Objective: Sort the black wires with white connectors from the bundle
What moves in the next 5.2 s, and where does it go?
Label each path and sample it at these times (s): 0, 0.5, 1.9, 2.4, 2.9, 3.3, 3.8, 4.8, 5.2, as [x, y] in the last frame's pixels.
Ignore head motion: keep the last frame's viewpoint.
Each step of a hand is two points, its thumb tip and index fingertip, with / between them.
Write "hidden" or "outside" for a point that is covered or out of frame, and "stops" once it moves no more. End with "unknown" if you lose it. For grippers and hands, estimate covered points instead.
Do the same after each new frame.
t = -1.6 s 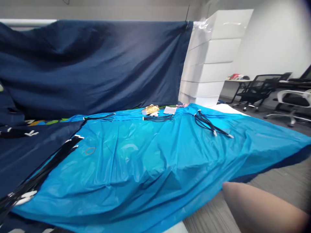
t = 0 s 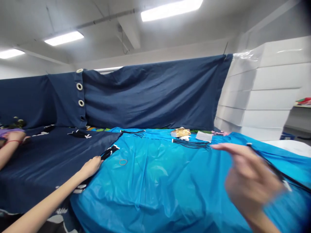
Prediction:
black wire harness with white connectors: [95, 164] [74, 150] [173, 183] [173, 184] [174, 185] [174, 187] [173, 182] [169, 160] [163, 153]
left hand: [103, 160]/[101, 162] [104, 137]/[101, 143] [171, 147]/[172, 152] [172, 149]/[171, 152] [172, 149]/[171, 153] [173, 151]/[171, 154] [170, 150]/[169, 152] [158, 141]/[160, 142] [148, 138]/[150, 137]
right hand: [207, 151]/[200, 142] [171, 149]/[169, 151] [173, 149]/[172, 151] [172, 152]/[171, 154] [173, 151]/[174, 153] [174, 152]/[175, 155] [175, 151]/[176, 155] [173, 157]/[175, 164] [175, 157]/[176, 162]

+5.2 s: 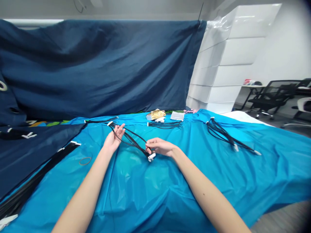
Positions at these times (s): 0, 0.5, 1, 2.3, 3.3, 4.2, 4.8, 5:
black wire harness with white connectors: [134, 142] [128, 134] [124, 132] [138, 158] [147, 170] [151, 163] [150, 164] [149, 167]
left hand: [116, 127]/[118, 127] [111, 122]/[114, 126] [112, 124]/[115, 125] [138, 128]/[140, 133] [151, 141]/[153, 146] [156, 147]/[148, 148] [146, 134]/[144, 121] [147, 131]/[146, 119]
right hand: [146, 146]/[148, 150] [150, 136]/[149, 137] [157, 128]/[154, 127] [157, 124]/[156, 126] [148, 132]/[149, 133] [155, 125]/[151, 131] [149, 130]/[145, 135] [146, 132]/[143, 138]

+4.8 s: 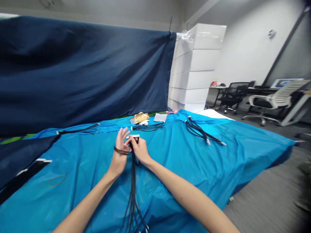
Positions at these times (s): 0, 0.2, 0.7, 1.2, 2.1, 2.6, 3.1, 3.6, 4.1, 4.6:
black wire harness with white connectors: [133, 172] [132, 175] [130, 176] [128, 178] [128, 180] [120, 175] [125, 173] [134, 179] [132, 178] [130, 178]
left hand: [126, 142]/[124, 128] [128, 138]/[126, 126] [126, 139]/[130, 140] [128, 144]/[128, 150] [127, 141]/[124, 148] [111, 137]/[112, 139] [114, 138]/[114, 140] [129, 146]/[129, 148] [130, 147]/[130, 147] [122, 144]/[122, 142]
right hand: [130, 136]/[127, 141] [127, 138]/[126, 145] [124, 142]/[122, 149] [127, 141]/[128, 146] [127, 145]/[127, 147] [127, 157]/[125, 157] [131, 139]/[131, 141] [140, 129]/[140, 131] [136, 134]/[136, 135] [131, 145]/[128, 142]

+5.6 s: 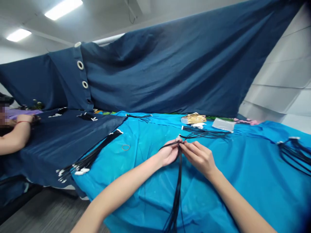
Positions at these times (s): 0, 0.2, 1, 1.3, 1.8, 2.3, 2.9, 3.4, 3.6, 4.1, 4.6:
black wire harness with white connectors: [180, 173] [181, 173] [182, 172] [183, 173] [184, 172] [185, 174] [187, 175] stops
right hand: [184, 149]/[179, 145] [183, 147]/[179, 144] [196, 137]/[193, 136] [188, 140]/[187, 143] [190, 140]/[189, 144] [187, 140]/[185, 140] [186, 141]/[184, 141] [187, 141]/[185, 142] [187, 141]/[185, 142] stops

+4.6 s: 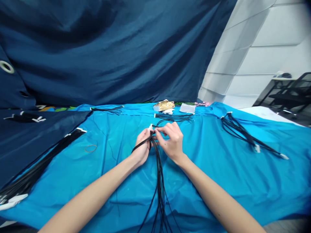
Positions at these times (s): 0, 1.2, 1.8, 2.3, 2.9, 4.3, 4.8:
left hand: [153, 129]/[155, 130] [149, 126]/[149, 127] [151, 129]/[154, 127] [150, 130]/[154, 124] [150, 130]/[152, 128] stops
right hand: [157, 130]/[157, 133] [153, 136]/[150, 135] [154, 136]/[149, 137] [153, 136]/[150, 135] [158, 128]/[155, 127] [158, 129]/[156, 135] [158, 130]/[157, 137]

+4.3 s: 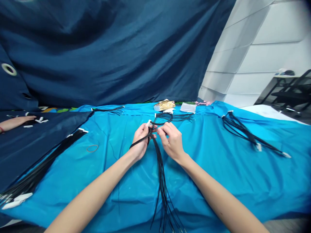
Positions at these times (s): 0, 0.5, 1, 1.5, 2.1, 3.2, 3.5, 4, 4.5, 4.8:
left hand: [151, 124]/[153, 127] [150, 124]/[153, 127] [154, 127]/[156, 130] [156, 127]/[158, 131] [149, 127]/[151, 126] [148, 128]/[152, 122] stops
right hand: [159, 129]/[157, 135] [158, 129]/[157, 137] [157, 131]/[157, 135] [157, 131]/[158, 137] [159, 130]/[152, 124] [156, 135]/[154, 135] [157, 134]/[154, 136] [156, 135]/[154, 135] stops

